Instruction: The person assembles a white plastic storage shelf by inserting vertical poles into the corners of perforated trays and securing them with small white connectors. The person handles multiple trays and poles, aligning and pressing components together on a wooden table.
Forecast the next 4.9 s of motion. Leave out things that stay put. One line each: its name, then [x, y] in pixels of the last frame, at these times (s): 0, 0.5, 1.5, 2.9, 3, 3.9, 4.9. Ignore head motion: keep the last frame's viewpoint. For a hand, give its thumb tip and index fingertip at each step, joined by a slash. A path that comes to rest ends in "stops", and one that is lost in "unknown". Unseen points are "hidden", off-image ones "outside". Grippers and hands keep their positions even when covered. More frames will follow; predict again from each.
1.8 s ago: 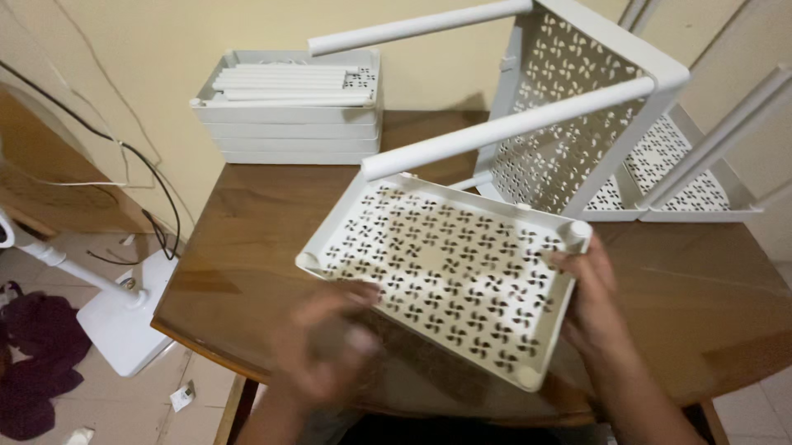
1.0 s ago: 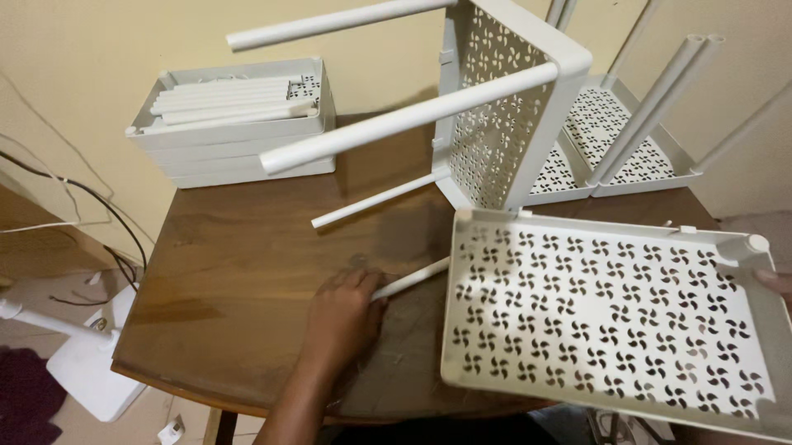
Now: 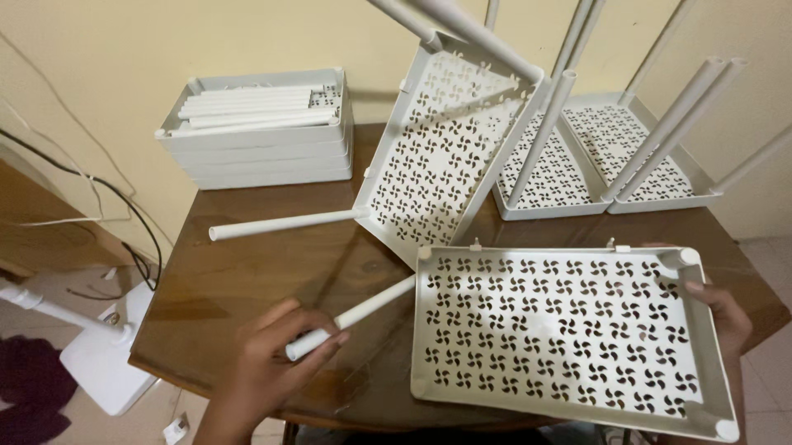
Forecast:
white perforated tray: [557, 331] [551, 315] [584, 310] [314, 316] [315, 324] stops
white perforated tray with upright poles: [439, 155] [390, 169] [390, 184] stops
white plastic pole: [353, 316] [395, 286] [467, 152] [490, 149] stops
left hand: [340, 337]/[331, 329] [397, 301]/[394, 277] [476, 148]/[481, 123] [201, 300]/[201, 284] [209, 316]/[208, 292] [278, 263]/[291, 252] [319, 275]/[319, 261]
right hand: [695, 294]/[674, 278] [695, 295]/[690, 296] [711, 296]/[700, 296] [403, 270]/[404, 254] [401, 271]/[401, 259] [377, 275]/[382, 271] [377, 281]/[370, 263]

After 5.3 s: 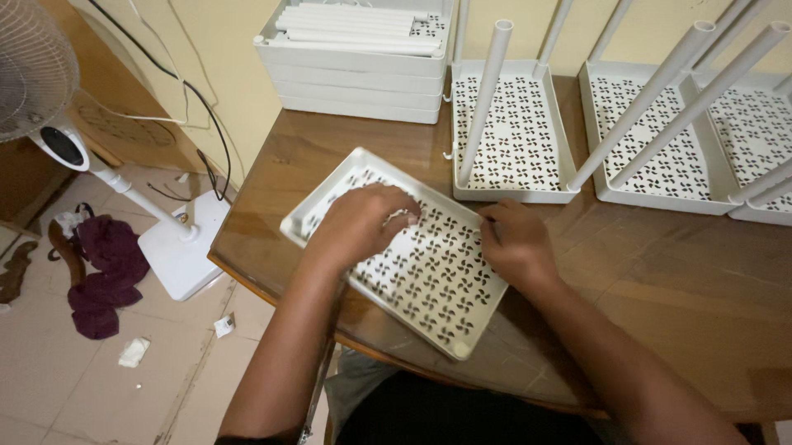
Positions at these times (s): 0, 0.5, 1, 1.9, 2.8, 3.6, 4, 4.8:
white perforated tray: [398, 251] [390, 228] [341, 205] [323, 164] [336, 149] [358, 149] stops
white perforated tray with upright poles: [507, 131] [507, 131] [507, 131] [507, 131] [507, 131] [515, 128] [525, 141] [527, 146]
white plastic pole: [640, 106] [640, 106] [640, 106] [640, 106] [640, 106] [640, 106] [643, 130] [629, 149]
left hand: [410, 222]/[412, 217] [446, 269]/[421, 244] [388, 249]/[385, 218] [335, 209]/[357, 196] [347, 197]/[364, 180] [487, 162]/[481, 143] [487, 173]/[473, 135] [537, 233]/[542, 209]
right hand: [483, 224]/[482, 216] [468, 241]/[464, 223] [440, 277]/[422, 261] [443, 279]/[431, 274] [443, 277]/[433, 275] [609, 169]/[640, 149] [600, 160]/[596, 161] [586, 158]/[584, 196]

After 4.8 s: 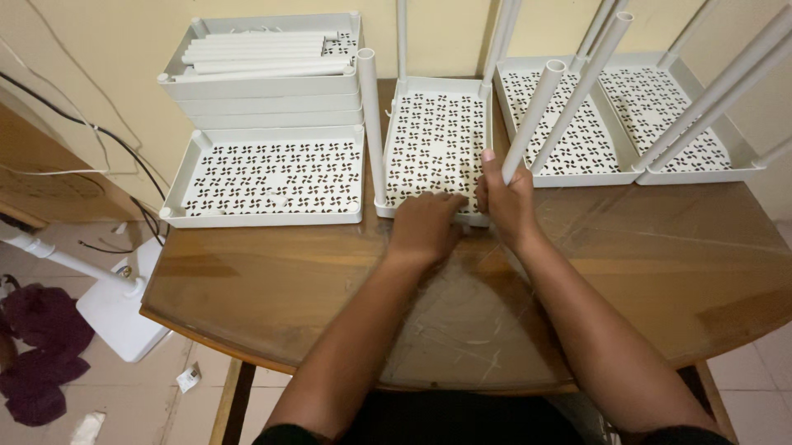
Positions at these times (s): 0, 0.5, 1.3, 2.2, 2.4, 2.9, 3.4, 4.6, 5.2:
left hand: [462, 228]/[463, 205] [483, 219]/[477, 188] [479, 228]/[477, 196] [481, 233]/[474, 198] [481, 232]/[476, 196] [484, 218]/[470, 188] [481, 222]/[472, 190] [479, 235]/[474, 205] [477, 232]/[477, 197]
right hand: [488, 152]/[494, 187] [492, 154]/[496, 186] [490, 157]/[495, 193] [486, 167]/[504, 194] [486, 167]/[505, 194] [497, 163]/[493, 171] [500, 145]/[502, 184] [482, 175]/[505, 204] [490, 154]/[495, 191]

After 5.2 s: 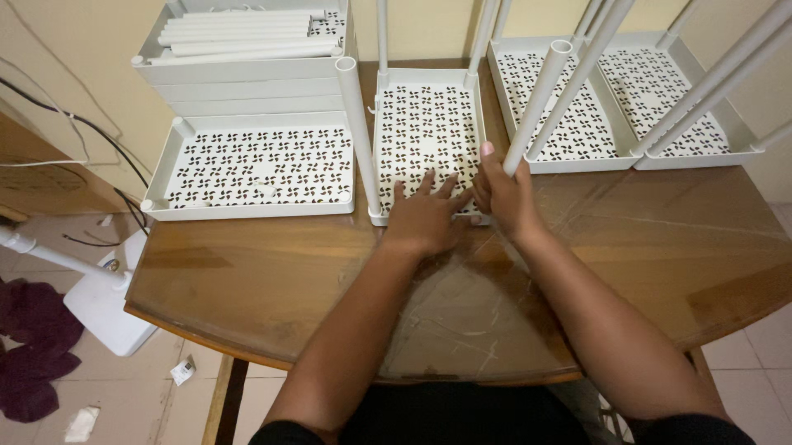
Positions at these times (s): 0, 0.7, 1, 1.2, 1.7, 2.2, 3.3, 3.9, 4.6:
right hand: [487, 145]/[492, 184] [504, 133]/[490, 154] [481, 150]/[491, 182] [473, 159]/[485, 180] [470, 175]/[488, 199] [487, 138]/[482, 170] [479, 152]/[477, 183] [470, 149]/[488, 187] [496, 129]/[485, 148]

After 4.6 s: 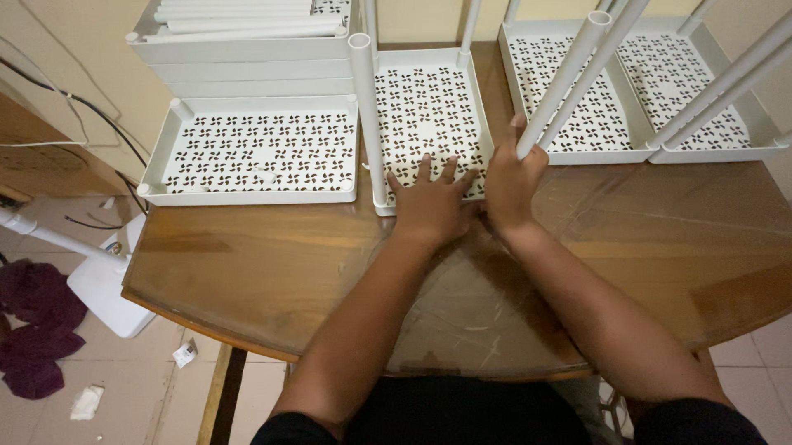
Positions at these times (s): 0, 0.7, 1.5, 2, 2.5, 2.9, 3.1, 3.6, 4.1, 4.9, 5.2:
white plastic pole: [548, 110] [537, 117] [532, 111] [545, 105] [527, 99] [532, 92] [530, 90] [531, 99] [519, 97] stops
left hand: [487, 208]/[475, 169] [475, 220]/[474, 176] [478, 215]/[474, 174] [487, 204]/[478, 168] [477, 204]/[472, 164] [478, 201]/[471, 164] [476, 202]/[470, 164] stops
right hand: [512, 116]/[499, 136] [499, 166]/[493, 179] [491, 129]/[492, 167] [509, 120]/[498, 150] [484, 145]/[487, 161] [488, 151]/[491, 153] [498, 151]/[489, 145] [500, 170]/[481, 152] [492, 168]/[482, 154] [484, 164]/[505, 156] [479, 161]/[509, 158]

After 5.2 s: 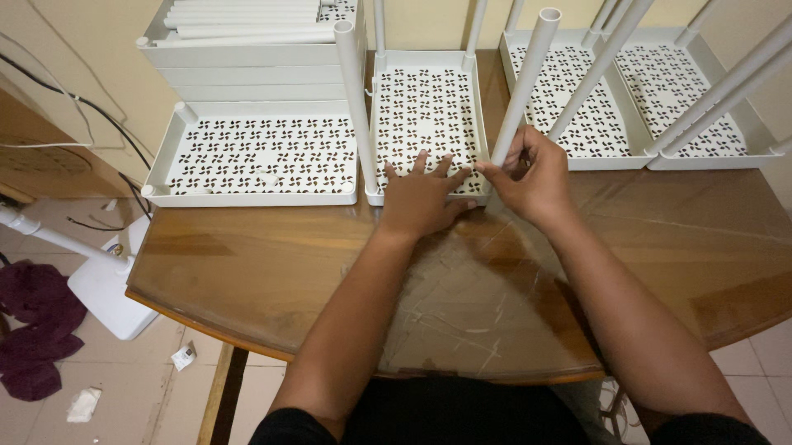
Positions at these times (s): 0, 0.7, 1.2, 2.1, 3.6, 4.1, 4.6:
white perforated tray with upright poles: [426, 127] [426, 125] [426, 125] [420, 127] [432, 132] [449, 138] [459, 143]
white plastic pole: [517, 103] [549, 94] [584, 72] [295, 126] [272, 189] stops
left hand: [473, 208]/[467, 168] [496, 199]/[495, 126] [462, 169]/[457, 163] [241, 188]/[239, 141] [375, 177]/[372, 139] [427, 232]/[426, 196] [424, 241]/[410, 194]
right hand: [478, 163]/[507, 160] [483, 154]/[502, 157] [458, 200]/[468, 170] [437, 200]/[438, 186] [458, 210]/[461, 193] [436, 199]/[429, 155] [388, 169]/[416, 195]

